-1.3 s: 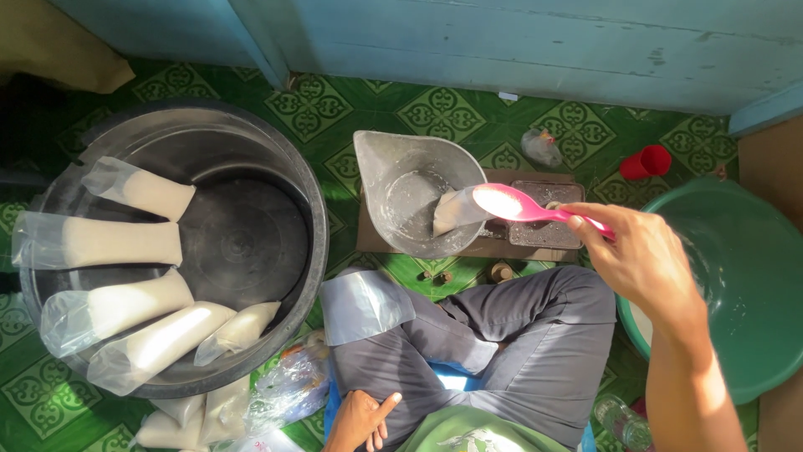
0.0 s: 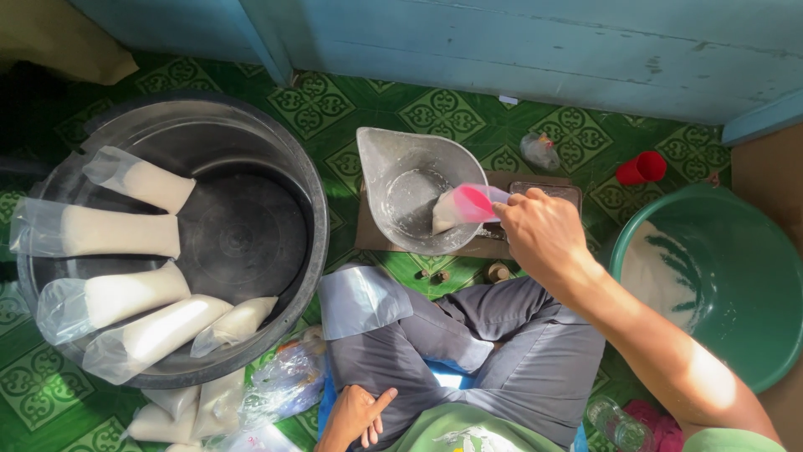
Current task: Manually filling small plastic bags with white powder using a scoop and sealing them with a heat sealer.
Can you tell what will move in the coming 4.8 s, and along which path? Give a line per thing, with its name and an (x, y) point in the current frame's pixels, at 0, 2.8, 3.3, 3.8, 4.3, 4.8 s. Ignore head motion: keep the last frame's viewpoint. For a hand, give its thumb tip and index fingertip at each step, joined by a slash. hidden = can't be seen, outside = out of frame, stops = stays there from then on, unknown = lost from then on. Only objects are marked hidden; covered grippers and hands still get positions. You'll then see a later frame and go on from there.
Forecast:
pink plastic scoop: (487, 207) (653, 278) (648, 288) stops
left hand: (395, 394)/(375, 433) (376, 396)/(357, 416) (405, 400)/(391, 440) (402, 406)/(386, 445) (396, 408)/(380, 449) (395, 410)/outside
right hand: (514, 218)/(507, 212) (685, 285)/(708, 269) (581, 254)/(590, 235) (478, 214)/(467, 199) (470, 204)/(467, 196) (497, 212)/(493, 207)

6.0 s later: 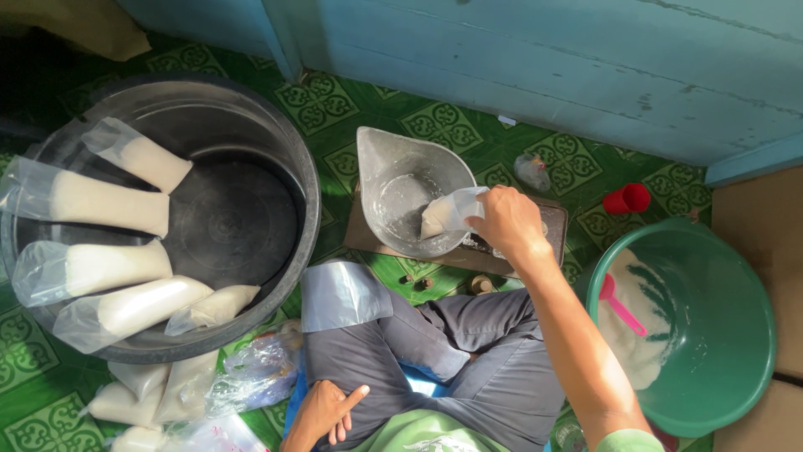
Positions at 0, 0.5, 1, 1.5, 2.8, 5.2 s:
pink plastic scoop: (619, 306) (619, 306) (619, 306) (619, 306) (623, 308) (672, 305)
small clear plastic bag partly filled with white powder: (449, 212) (447, 211) (449, 211) (449, 210) (477, 215) (477, 215)
left hand: (366, 391)/(343, 430) (366, 391)/(343, 430) (366, 391)/(344, 430) (367, 391)/(345, 430) (326, 410)/(343, 403) unknown
right hand: (475, 223)/(483, 204) (466, 208)/(473, 204) (470, 236)/(468, 190) (473, 218)/(473, 206) (642, 335)/(638, 324) (708, 353)/(729, 327)

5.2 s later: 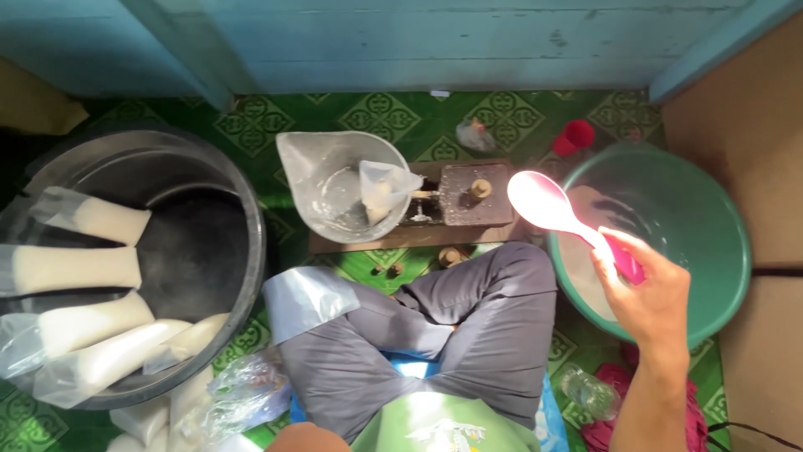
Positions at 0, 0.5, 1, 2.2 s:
pink plastic scoop: (571, 223) (463, 202) (427, 206) (383, 184)
small clear plastic bag partly filled with white powder: (384, 191) (384, 191) (356, 183) (353, 189)
right hand: (597, 259)/(610, 229) (488, 225)/(485, 196) (449, 227)/(447, 200) (404, 195)/(410, 177)

